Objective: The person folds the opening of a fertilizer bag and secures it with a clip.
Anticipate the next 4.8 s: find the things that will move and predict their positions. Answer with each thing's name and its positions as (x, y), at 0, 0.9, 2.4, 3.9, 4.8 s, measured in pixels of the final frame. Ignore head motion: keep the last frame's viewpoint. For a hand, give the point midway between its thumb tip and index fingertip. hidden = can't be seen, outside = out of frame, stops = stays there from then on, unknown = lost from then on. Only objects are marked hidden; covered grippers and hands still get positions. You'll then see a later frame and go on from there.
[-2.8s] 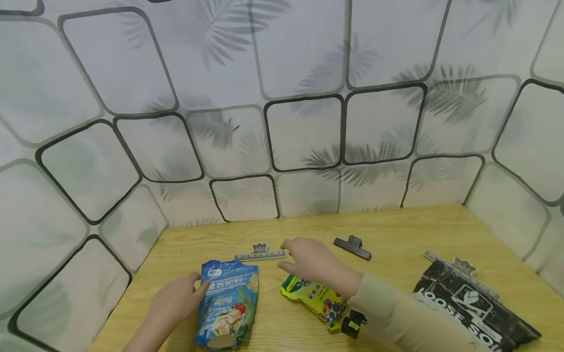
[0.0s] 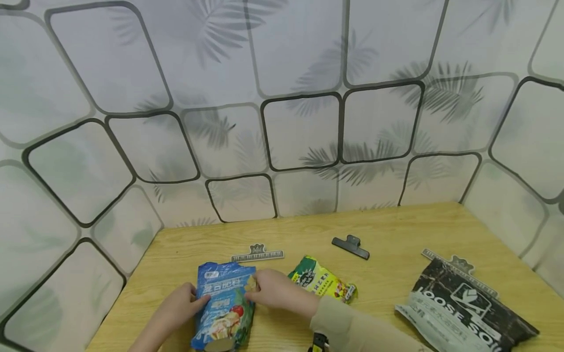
blue fertilizer bag: (225, 306) (225, 306) (223, 303) (223, 291) (223, 284)
left hand: (205, 299) (200, 294) (198, 291) (197, 277) (197, 270)
right hand: (249, 295) (250, 289) (248, 289) (250, 274) (255, 265)

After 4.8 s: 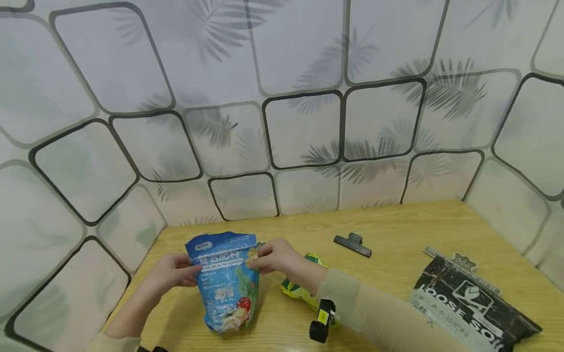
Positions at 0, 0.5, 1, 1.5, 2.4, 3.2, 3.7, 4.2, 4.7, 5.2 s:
right hand: (257, 263) (254, 261) (255, 262) (253, 262) (247, 260) (246, 266) (247, 267) (245, 265) (245, 262) (244, 259)

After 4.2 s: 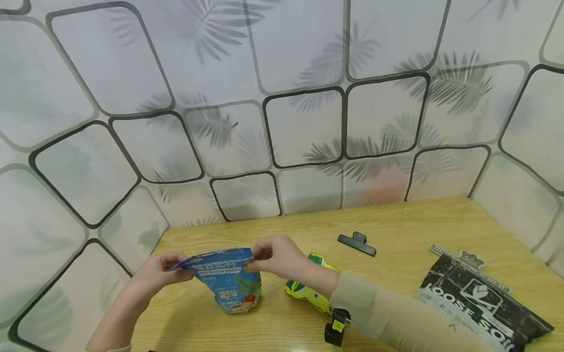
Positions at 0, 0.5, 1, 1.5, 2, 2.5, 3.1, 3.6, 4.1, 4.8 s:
left hand: (196, 272) (196, 271) (192, 268) (192, 266) (191, 262) (194, 259) (196, 260) (195, 256) (195, 259) (198, 260)
right hand: (248, 266) (247, 263) (246, 260) (245, 256) (245, 254) (247, 254) (247, 254) (244, 249) (246, 253) (246, 254)

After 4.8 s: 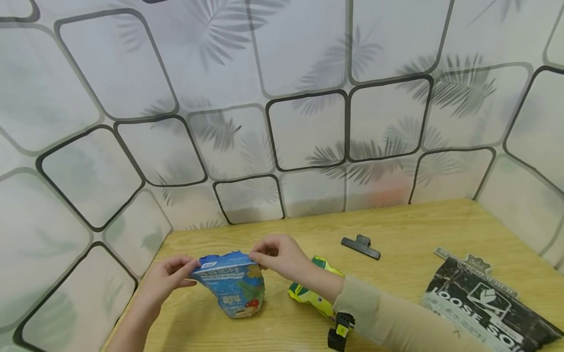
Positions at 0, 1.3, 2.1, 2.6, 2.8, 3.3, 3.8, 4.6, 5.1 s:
left hand: (201, 263) (203, 274) (203, 275) (206, 272) (205, 273) (208, 273) stops
right hand: (250, 257) (250, 263) (251, 264) (252, 263) (252, 263) (252, 262) (252, 263) (250, 259) (252, 246)

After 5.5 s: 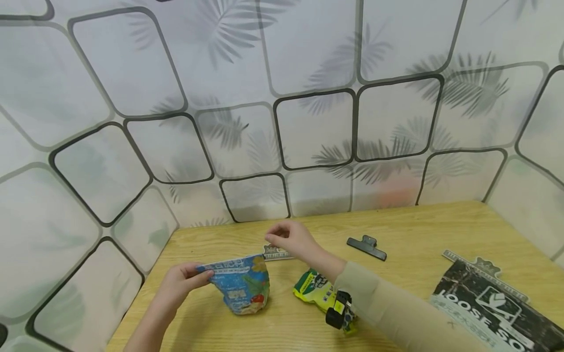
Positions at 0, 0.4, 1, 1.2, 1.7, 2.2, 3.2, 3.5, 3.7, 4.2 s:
right hand: (265, 237) (269, 234) (270, 235) (270, 234) (274, 238) (276, 238) (274, 244) stops

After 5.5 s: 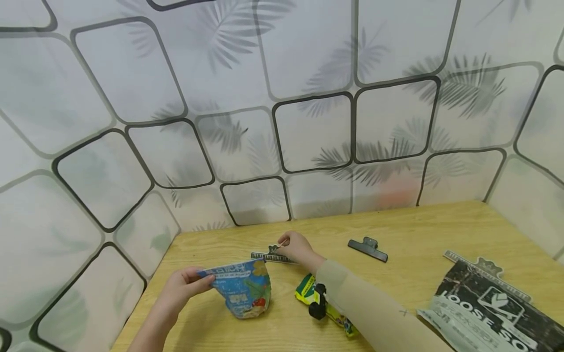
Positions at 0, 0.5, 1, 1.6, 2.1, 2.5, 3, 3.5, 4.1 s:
right hand: (277, 247) (274, 249) (273, 250) (274, 250) (272, 252) (269, 254) (267, 256) stops

